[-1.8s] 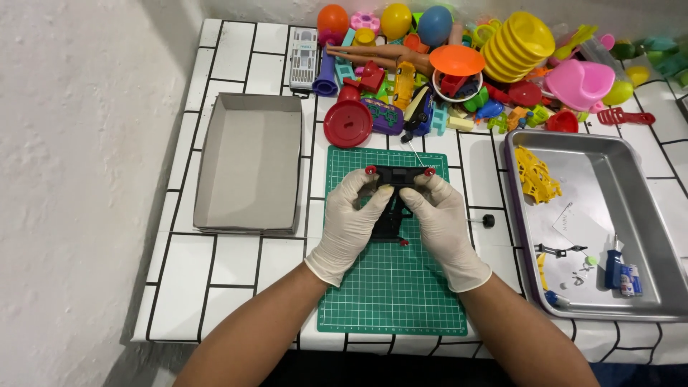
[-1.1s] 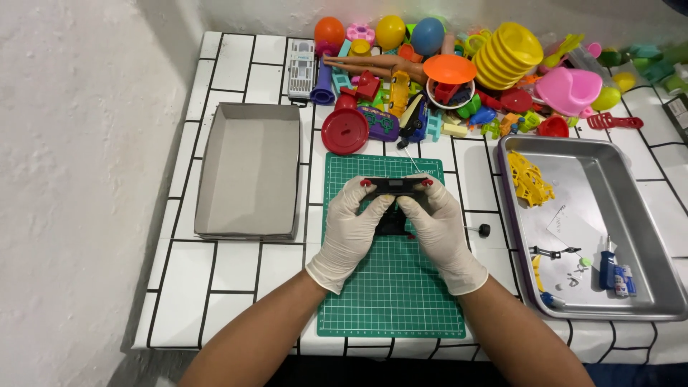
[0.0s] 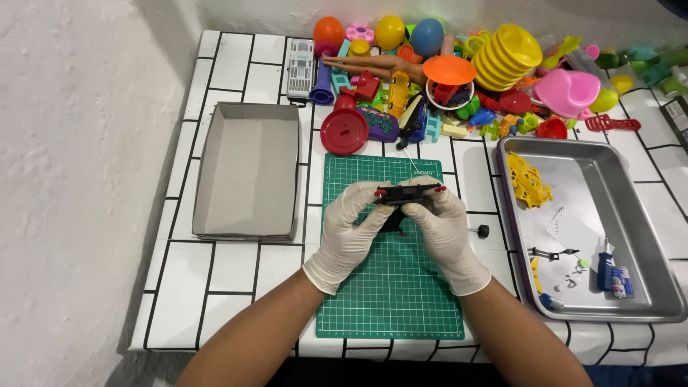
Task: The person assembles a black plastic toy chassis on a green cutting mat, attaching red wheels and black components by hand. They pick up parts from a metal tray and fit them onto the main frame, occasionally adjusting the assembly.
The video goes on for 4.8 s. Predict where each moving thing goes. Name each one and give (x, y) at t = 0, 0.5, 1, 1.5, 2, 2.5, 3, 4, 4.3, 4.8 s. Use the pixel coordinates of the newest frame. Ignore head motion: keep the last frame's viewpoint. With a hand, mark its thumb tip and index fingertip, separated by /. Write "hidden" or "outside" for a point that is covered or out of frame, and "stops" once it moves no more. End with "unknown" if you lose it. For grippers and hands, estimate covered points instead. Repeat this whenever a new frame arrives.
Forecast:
black toy car chassis with red rollers: (397, 207) (398, 210) (394, 213) (391, 211) (382, 210) (381, 222) (380, 225) (375, 216) (377, 220) (379, 226)
left hand: (396, 203)/(393, 189) (396, 205)/(393, 190) (394, 203)/(393, 193) (391, 197)/(385, 188) (376, 178)/(377, 183) (386, 186)/(379, 187) (389, 189)/(383, 190) (372, 181)/(366, 182) (378, 187)/(371, 188) (372, 195)/(365, 190)
right hand: (400, 203)/(410, 187) (399, 207)/(408, 194) (395, 209)/(404, 201) (398, 202)/(408, 195) (395, 188)/(394, 171) (384, 211)/(389, 167) (390, 209)/(388, 172) (442, 169)/(442, 192) (433, 174)/(431, 186) (438, 187)/(433, 191)

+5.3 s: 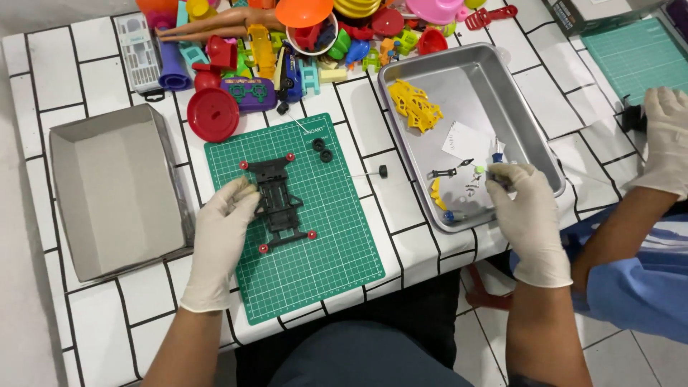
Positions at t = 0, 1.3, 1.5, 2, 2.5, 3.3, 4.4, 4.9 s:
black toy car chassis with red rollers: (277, 202) (275, 196) (275, 196) (275, 196) (275, 196) (282, 190) (293, 205) (299, 205)
small metal contact clip: (491, 177) (342, 258) (324, 256) (307, 248) (318, 208) (305, 218) hidden hidden
left hand: (258, 195)/(244, 178) (330, 266)/(334, 253) (324, 262)/(327, 259) (302, 248)/(309, 243) (255, 210)/(245, 201) (275, 200)/(277, 196) (289, 215)/(287, 212) (296, 215)/(293, 212)
right hand: (488, 183)/(490, 171) (349, 249)/(344, 247) (332, 245)/(327, 238) (315, 248)/(310, 247) (323, 210)/(320, 211) (312, 216)/(309, 213) (308, 224)/(305, 223) (316, 223)/(311, 223)

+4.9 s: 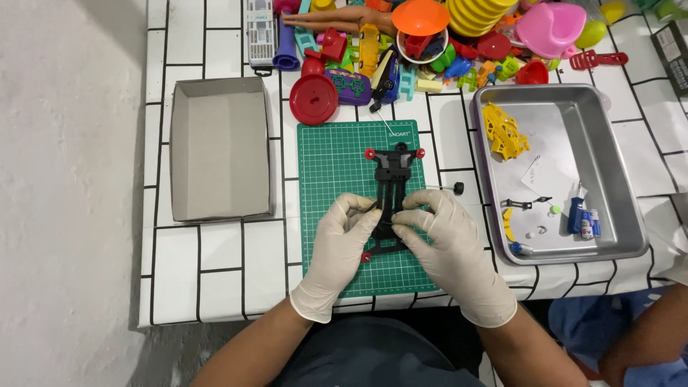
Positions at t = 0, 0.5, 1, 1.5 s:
left hand: (380, 211)/(376, 207) (379, 211)/(375, 208) (380, 215)/(376, 210) (390, 223)/(379, 215)

